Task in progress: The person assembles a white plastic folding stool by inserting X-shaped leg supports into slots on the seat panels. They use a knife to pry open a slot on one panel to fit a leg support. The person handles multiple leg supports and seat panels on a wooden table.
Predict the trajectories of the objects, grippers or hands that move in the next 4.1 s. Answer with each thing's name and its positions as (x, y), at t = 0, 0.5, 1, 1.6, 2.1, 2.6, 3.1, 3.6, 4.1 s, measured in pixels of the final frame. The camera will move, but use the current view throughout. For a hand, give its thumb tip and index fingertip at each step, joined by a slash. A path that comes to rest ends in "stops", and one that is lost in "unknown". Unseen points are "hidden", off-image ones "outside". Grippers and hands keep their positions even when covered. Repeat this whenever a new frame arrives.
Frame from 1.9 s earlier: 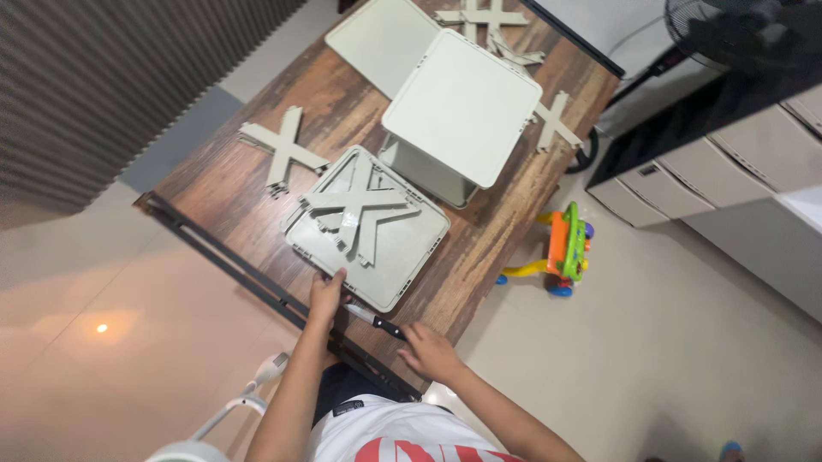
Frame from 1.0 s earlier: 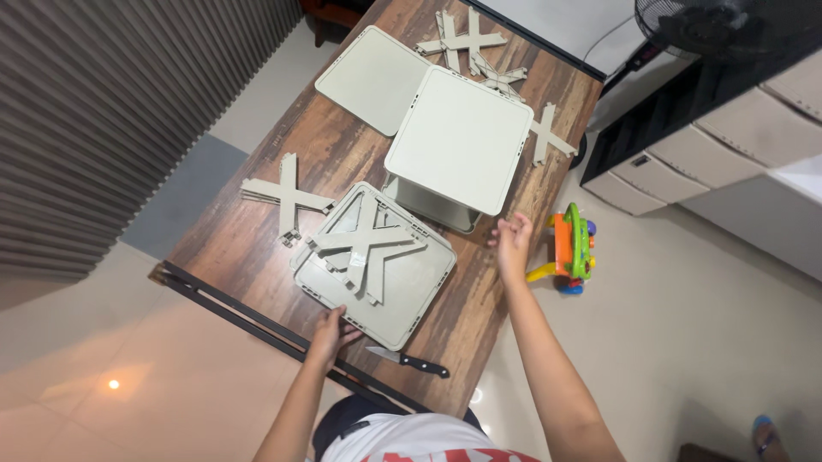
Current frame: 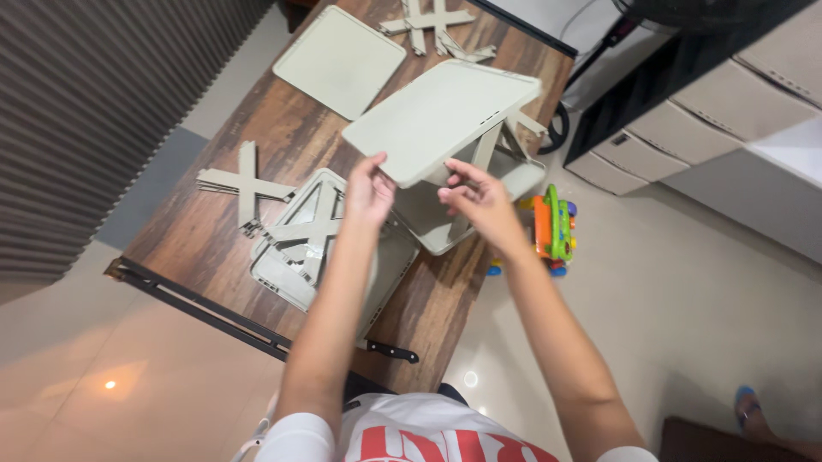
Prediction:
partly assembled white plastic stool: (450, 151) (479, 183) (487, 165) (489, 195) (467, 195) (448, 197) (449, 203) (455, 209) (507, 205)
stack of white square panels: (331, 254) (331, 254) (331, 254) (323, 249) (310, 250) (283, 259) stops
left hand: (380, 150)/(382, 146) (380, 155)/(394, 154) (417, 153)/(428, 146) (423, 271)/(414, 238) (397, 254)/(398, 219) (362, 224)/(354, 181) (432, 216)/(412, 185) (459, 220)/(439, 200) (495, 202)/(479, 167)
right hand: (443, 190)/(446, 160) (567, 151)/(583, 122) (572, 195)/(574, 179) (570, 237)/(579, 209) (536, 206)/(535, 203) (474, 209)/(494, 177) (435, 217)/(453, 186) (550, 205)/(582, 187) (597, 170)/(595, 160)

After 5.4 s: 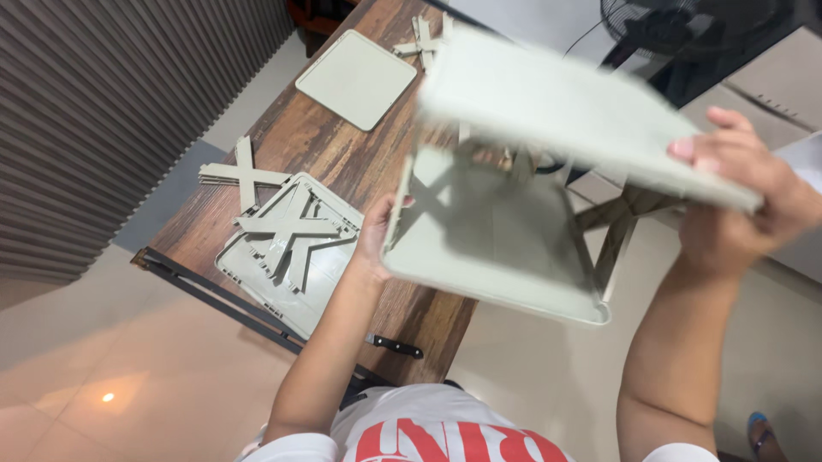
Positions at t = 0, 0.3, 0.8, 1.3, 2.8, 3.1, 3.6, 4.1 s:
partly assembled white plastic stool: (539, 173) (527, 185) (523, 177) (518, 177) (538, 169) (545, 171) (513, 158) (522, 197)
left hand: (399, 192)/(430, 192) (378, 195)/(403, 185) (368, 190)/(391, 184) (368, 200)/(386, 191) (398, 230)/(417, 185) (409, 233)/(425, 183) (467, 245)/(448, 207) (459, 258)/(450, 227)
right hand: (714, 170)/(710, 171) (683, 246)/(687, 241) (685, 237)/(692, 228) (682, 226)/(680, 220) (675, 192)/(731, 170) (700, 176)/(754, 157) (586, 219)/(585, 184) (598, 208)/(587, 187)

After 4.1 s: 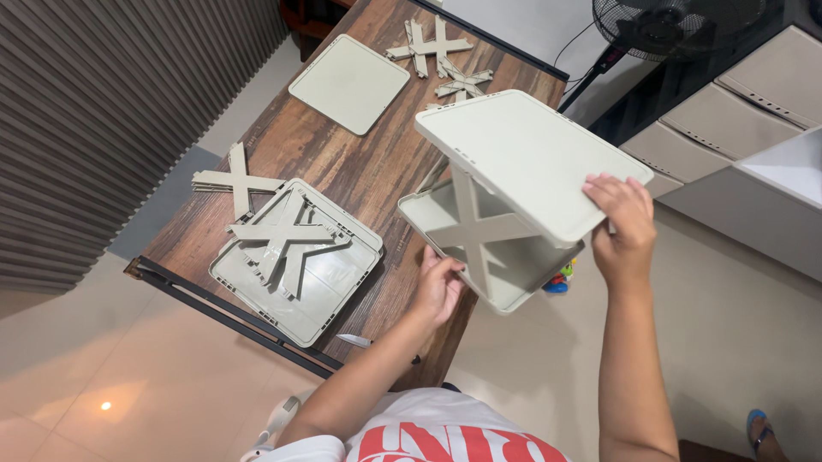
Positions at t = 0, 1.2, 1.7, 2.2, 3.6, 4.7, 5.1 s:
partly assembled white plastic stool: (520, 199) (490, 189) (472, 221) (469, 212) (477, 198) stops
white X-shaped leg support: (281, 232) (281, 232) (281, 232) (281, 232) (287, 237) (321, 212) (336, 216)
left hand: (458, 261)/(448, 230) (425, 266)/(423, 255) (418, 233)/(402, 220) (421, 233)/(403, 222) (285, 272)/(265, 262) (331, 257)/(319, 247) (333, 257)/(313, 244)
right hand: (596, 208)/(585, 188) (558, 212)/(550, 192) (535, 231)/(530, 211) (537, 216)/(536, 209) (532, 222)/(538, 202) (572, 206)/(580, 198) (541, 210)/(554, 192)

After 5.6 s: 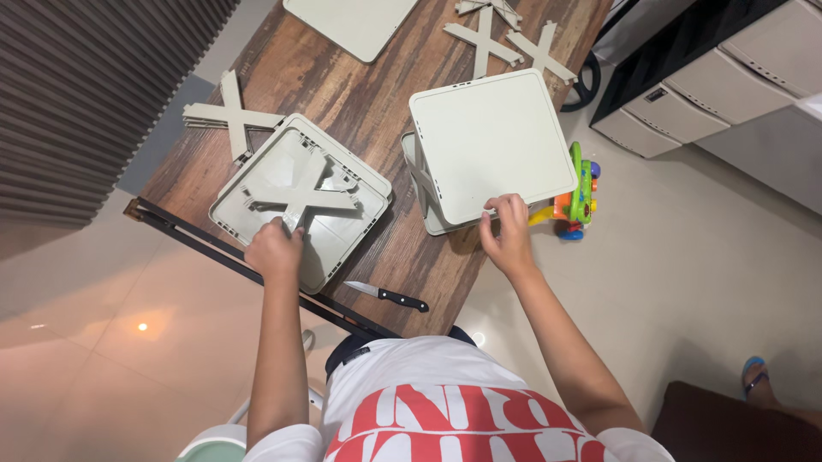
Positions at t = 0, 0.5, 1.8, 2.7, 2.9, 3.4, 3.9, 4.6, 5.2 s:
white X-shaped leg support: (302, 198) (336, 180) (291, 196) stops
white X-shaped leg support: (541, 54) (541, 54) (541, 54) (567, 54) (591, 45) (576, 56) (531, 164) (562, 188) (482, 194)
left hand: (300, 230)/(281, 223) (330, 217)/(305, 203) (385, 182)/(357, 163) (377, 169)/(406, 168) (388, 176)/(410, 178) (424, 205)/(415, 194) (426, 233)/(413, 215) (415, 233)/(402, 212) (450, 258)/(434, 233)
right hand: (485, 215)/(488, 205) (454, 216)/(455, 205) (585, 79)/(586, 74) (556, 68)/(580, 47) (573, 48)/(591, 25) (581, 62)/(586, 32) (529, 175)/(533, 146) (564, 198)/(567, 182) (470, 185)/(483, 184)

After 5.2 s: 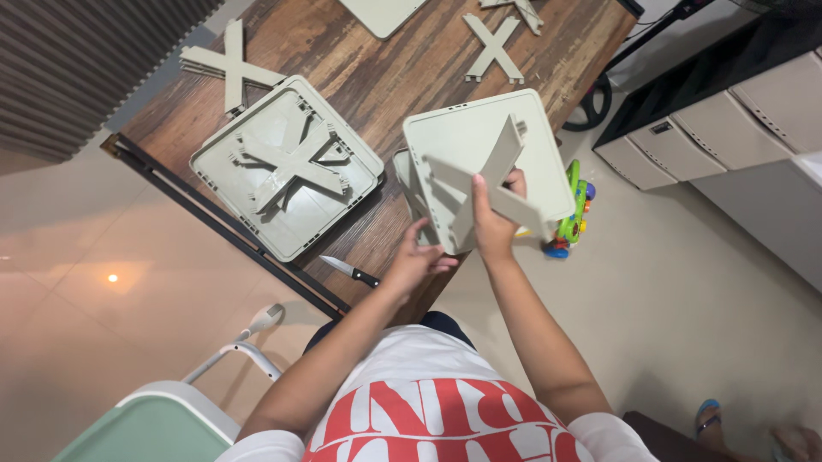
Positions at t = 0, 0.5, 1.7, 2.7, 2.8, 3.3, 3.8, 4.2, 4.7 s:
white X-shaped leg support: (488, 189) (468, 177) (457, 181) (449, 178) (444, 176) (447, 177) (441, 179) (435, 187) (454, 180)
left hand: (439, 247)/(426, 221) (426, 243)/(418, 219) (409, 151)/(423, 157) (422, 147)/(440, 150) (420, 147)/(438, 150) (422, 147)/(440, 148) (420, 146)/(439, 147) (421, 148)/(438, 156) (411, 143)/(438, 151)
right hand: (476, 178)/(489, 179) (458, 168)/(462, 166) (450, 171)/(448, 162) (439, 165)/(437, 154) (435, 166)/(433, 157) (439, 167)/(440, 155) (434, 170)/(437, 165) (428, 185)/(426, 178) (435, 181)/(444, 153)

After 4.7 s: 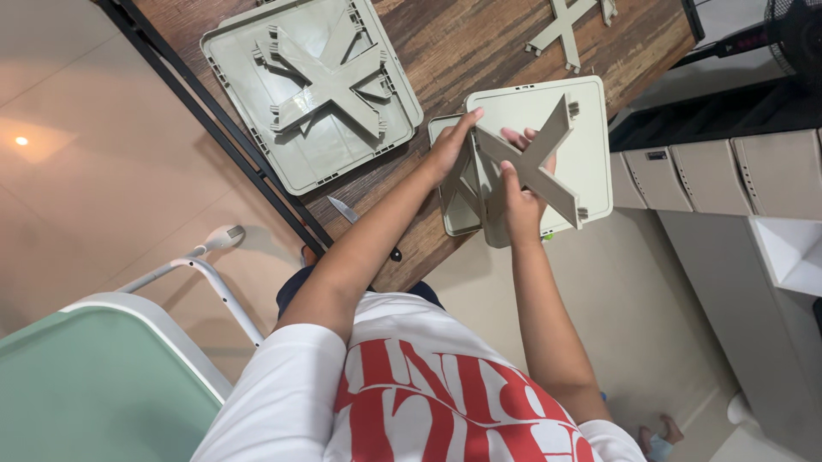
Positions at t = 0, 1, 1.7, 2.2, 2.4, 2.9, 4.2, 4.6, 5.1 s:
partly assembled white plastic stool: (529, 160) (513, 127) (517, 132) (521, 134) (521, 133) (520, 128) (523, 112) stops
white X-shaped leg support: (527, 167) (526, 161) (514, 160) (501, 169) (517, 162) (523, 159) (554, 152) (557, 153) (570, 150)
left hand: (472, 113)/(488, 129) (456, 89)/(498, 118) (484, 125)/(483, 146) (486, 126)/(482, 144) (484, 125)/(482, 144) (484, 122)/(480, 142) (458, 177)/(458, 183) (503, 207)/(502, 211) (506, 207)/(506, 214)
right hand: (509, 162)/(527, 136) (532, 140)/(516, 154) (512, 139)/(497, 148) (495, 149)/(484, 151) (508, 145)/(495, 152) (519, 140)/(507, 151) (584, 131)/(560, 142) (586, 129)/(562, 140) (608, 133)/(570, 139)

